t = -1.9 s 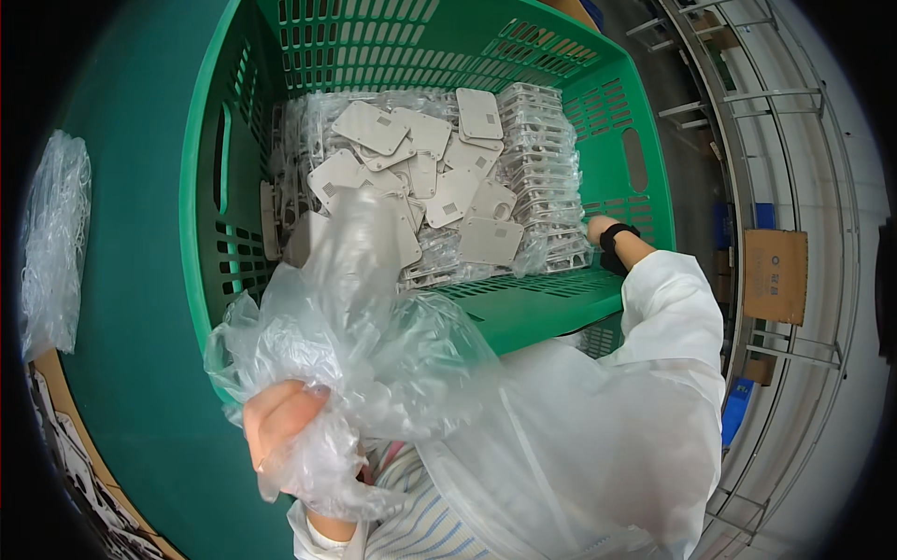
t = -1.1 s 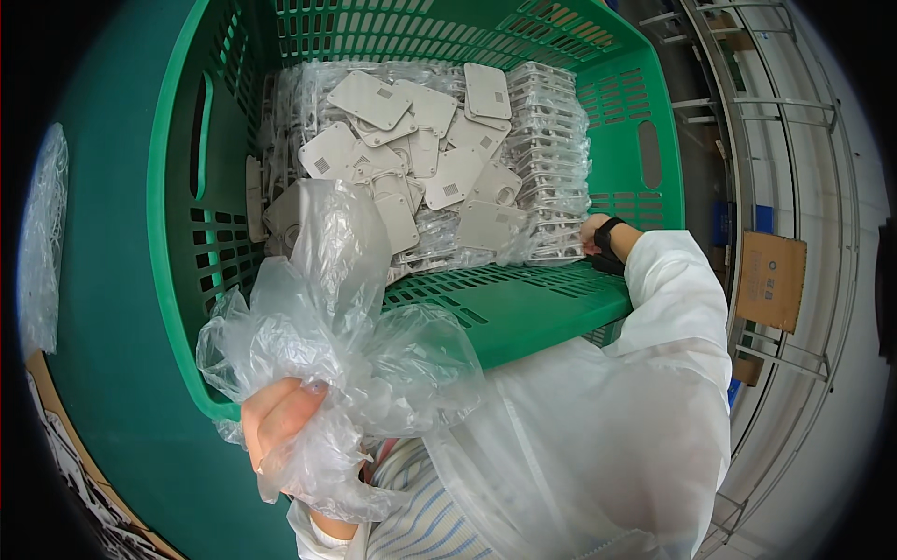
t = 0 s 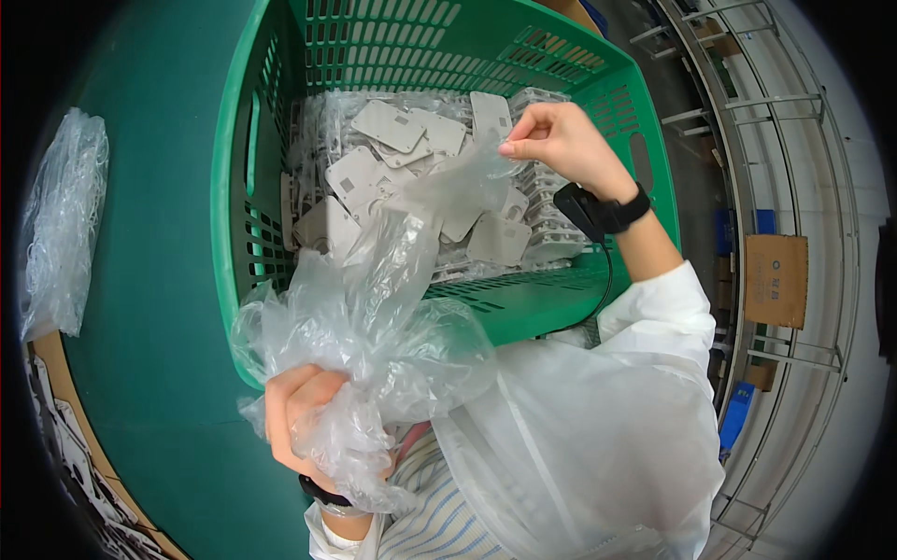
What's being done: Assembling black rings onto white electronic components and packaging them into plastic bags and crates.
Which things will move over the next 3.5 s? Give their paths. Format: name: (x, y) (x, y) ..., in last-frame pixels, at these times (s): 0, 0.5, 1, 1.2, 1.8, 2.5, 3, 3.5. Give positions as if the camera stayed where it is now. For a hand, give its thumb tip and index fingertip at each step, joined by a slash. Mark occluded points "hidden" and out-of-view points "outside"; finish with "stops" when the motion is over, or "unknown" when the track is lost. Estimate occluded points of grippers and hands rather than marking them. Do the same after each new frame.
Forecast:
bunch of crumpled clear plastic bags: (357, 361) (393, 323) (313, 308) (307, 309) (279, 353) (271, 367) (284, 358) (257, 389)
clear plastic bag: (462, 185) (364, 175) (276, 188) (272, 205) (151, 282) (155, 314) (150, 276) (137, 355)
clear plastic bag: hidden (502, 186) (388, 203) stops
clear plastic bag: hidden hidden (548, 234) (548, 234) (548, 234) (545, 236) (547, 235) (460, 107)
left hand: (377, 393)/(344, 375) (401, 341)/(383, 332) (292, 346)/(254, 339) (283, 345)/(242, 332) (241, 384)/(215, 377) (244, 378)/(226, 383) (253, 381)/(238, 372) (261, 417)/(234, 414)
right hand: (504, 155)/(518, 152) (586, 172)/(588, 178) (545, 233)/(539, 227) (545, 236)/(538, 228) (539, 239)/(539, 235) (546, 225)/(550, 222) (553, 214)/(555, 209) (514, 55)/(512, 52)

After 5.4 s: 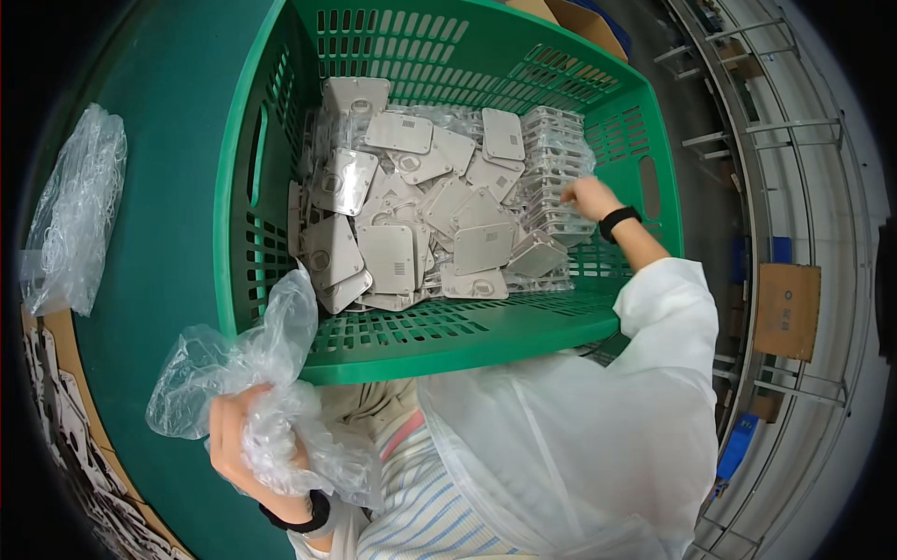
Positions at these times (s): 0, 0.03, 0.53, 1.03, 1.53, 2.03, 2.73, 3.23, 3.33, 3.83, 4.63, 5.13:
bunch of crumpled clear plastic bags: (266, 392) (267, 394) (278, 386) (278, 390) (276, 385) (272, 389) (343, 349) (323, 345) stops
clear plastic bag: (558, 213) (558, 213) (558, 213) (549, 216) (544, 212) (469, 169) (357, 240) (304, 254) (304, 252) (305, 255) (298, 253) (291, 262)
clear plastic bag: hidden hidden hidden hidden hidden hidden hidden (548, 184) (548, 184) (548, 184) (543, 191) (483, 162)
left hand: (299, 410)/(272, 396) (295, 408)/(270, 396) (295, 401)/(272, 390) (293, 409)/(267, 388) (304, 406)/(277, 388) (306, 406)/(282, 389) (384, 403)/(360, 397) (354, 392)/(338, 393) stops
right hand: (562, 201)/(558, 195) (564, 210)/(561, 204) (547, 233)/(547, 220) (543, 221)/(549, 220) (553, 211)/(556, 206) (517, 151)/(526, 147) (512, 204)/(502, 199) (539, 209)/(541, 194) (536, 212)/(538, 199) (543, 208)/(544, 207) (540, 198)/(537, 198) (512, 124)/(515, 119)

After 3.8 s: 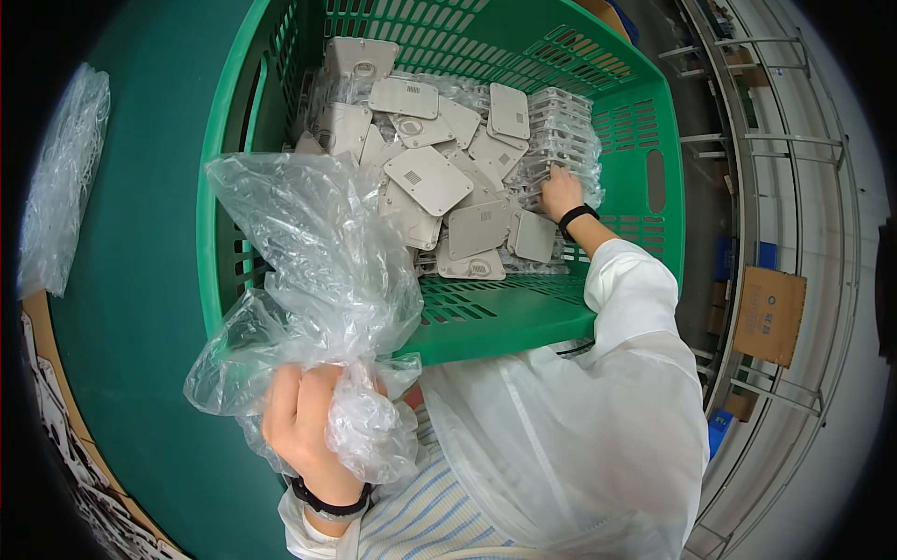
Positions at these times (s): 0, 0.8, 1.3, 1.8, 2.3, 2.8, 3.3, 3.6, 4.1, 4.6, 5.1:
bunch of crumpled clear plastic bags: (320, 329) (323, 326) (322, 330) (322, 333) (391, 302) (275, 294) (270, 294) (265, 313) (281, 272) (265, 291) (278, 321)
clear plastic bag: (308, 224) (299, 220) (293, 231) (285, 245) hidden hidden hidden hidden hidden hidden hidden
clear plastic bag: (558, 168) (550, 174) (501, 136) (464, 100) (471, 213) (306, 147) (296, 144) (283, 169) (318, 120) hidden hidden
clear plastic bag: hidden hidden hidden hidden hidden (558, 165) (552, 163) (547, 164) (550, 160) (498, 86) (457, 272)
right hand: (546, 190)/(548, 190) (545, 180)/(542, 180) (535, 101)/(538, 97) (549, 94)/(564, 90) (538, 143)/(524, 125) (564, 167)/(561, 157) (556, 163)/(558, 157) (550, 158)/(552, 152) (544, 146)/(546, 139) (559, 84)/(564, 82) (532, 195)/(528, 176)

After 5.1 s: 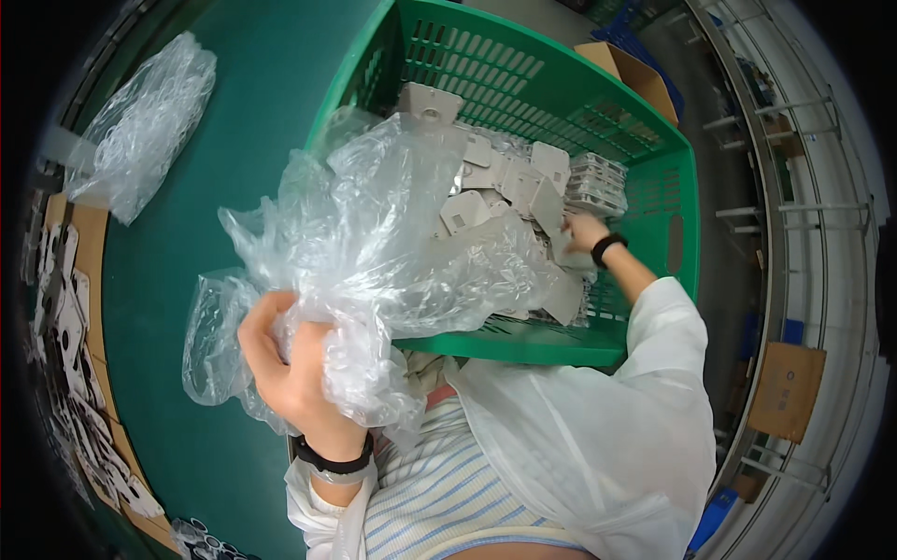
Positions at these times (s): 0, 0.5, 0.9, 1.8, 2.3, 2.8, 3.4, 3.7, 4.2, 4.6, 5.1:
bunch of crumpled clear plastic bags: (343, 280) (433, 301) (437, 236) (435, 260) (430, 262) (430, 258) (433, 261) (431, 266) (434, 268) (419, 258) (392, 246)
clear plastic bag: (484, 273) (538, 344) hidden hidden hidden hidden hidden hidden hidden hidden hidden
clear plastic bag: (568, 245) (485, 206) (440, 187) hidden hidden hidden hidden hidden hidden hidden hidden
clear plastic bag: (597, 182) (597, 182) (597, 182) (597, 182) (599, 179) (597, 180) (601, 177) (599, 176) (596, 185) (572, 114) (519, 116)
left hand: (351, 327)/(331, 316) (434, 347)/(408, 312) (465, 326)/(449, 288) (468, 328)/(439, 301) (472, 326)/(449, 302) (470, 328)/(448, 302) (471, 326)/(449, 303) (463, 335)/(443, 308) (465, 331)/(452, 302) (454, 330)/(442, 300) (473, 323)/(452, 277)
right hand: (563, 248)/(561, 230) (547, 197)/(550, 195) (505, 288)/(503, 291) (583, 189)/(583, 186) (582, 187)/(585, 190) (585, 181)/(588, 177) (578, 175)/(580, 180) (583, 175)/(583, 178) (618, 170)/(623, 170) (624, 116)/(624, 114) (520, 226)/(524, 222)

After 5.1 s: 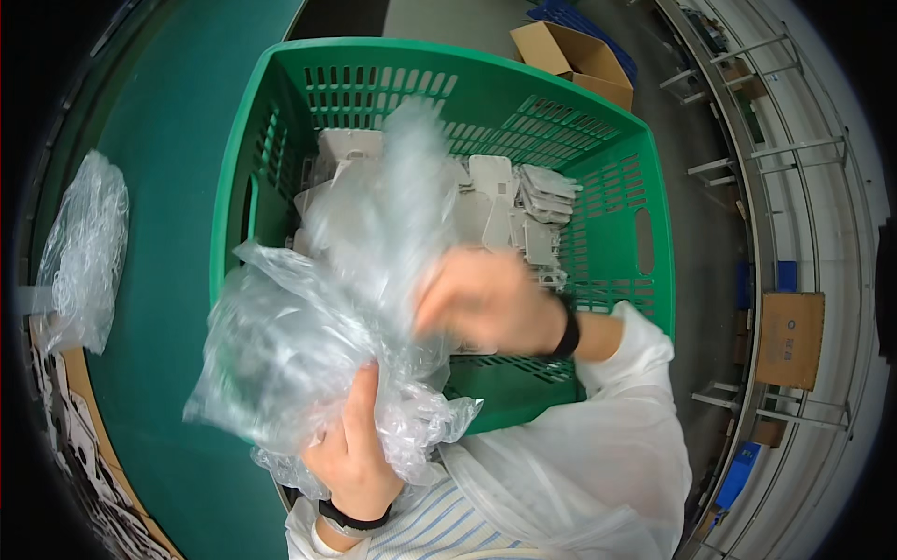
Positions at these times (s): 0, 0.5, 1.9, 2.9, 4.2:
bunch of crumpled clear plastic bags: (315, 364) (347, 353) (321, 380) (273, 489) (261, 500)
clear plastic bag: (390, 217) (388, 273) (349, 297) hidden hidden
clear plastic bag: (547, 193) (547, 193) (515, 141) hidden hidden
left hand: (412, 418)/(379, 384) (398, 408)/(375, 387) (386, 438)/(356, 416) (280, 542)/(253, 559) (338, 516)/(306, 501)
right hand: (436, 320)/(438, 318) (548, 214)/(536, 201) (540, 119)/(533, 110) (334, 369)/(328, 381) (348, 559)/outside

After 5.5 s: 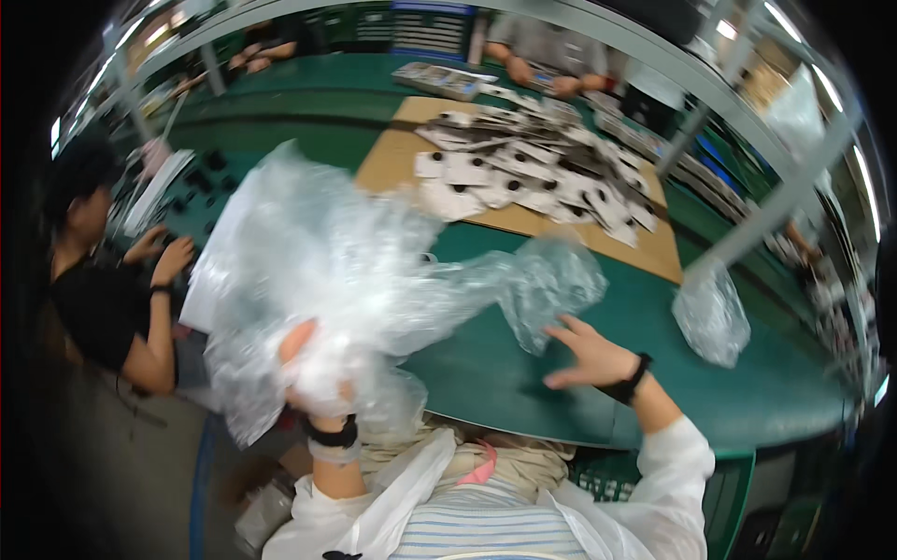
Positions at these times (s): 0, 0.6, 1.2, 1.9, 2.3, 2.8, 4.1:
bunch of crumpled clear plastic bags: (315, 287) (355, 378) (456, 371) (520, 351) (513, 348) (576, 390) (607, 332)
clear plastic bag: (544, 287) (535, 204) (535, 204) (535, 204) (535, 204) (535, 204) (567, 313)
left hand: (324, 367)/(303, 331) (437, 360)/(431, 342) (462, 389)/(452, 340) (533, 403)/(504, 323) (529, 378)/(509, 331) (475, 229)/(466, 189) (596, 401)/(608, 374)
right hand: (562, 370)/(556, 329) (429, 440)/(386, 336) (485, 402)/(482, 378) (507, 370)/(514, 322) (523, 373)/(513, 322) (585, 403)/(584, 359) (619, 343)/(601, 336)

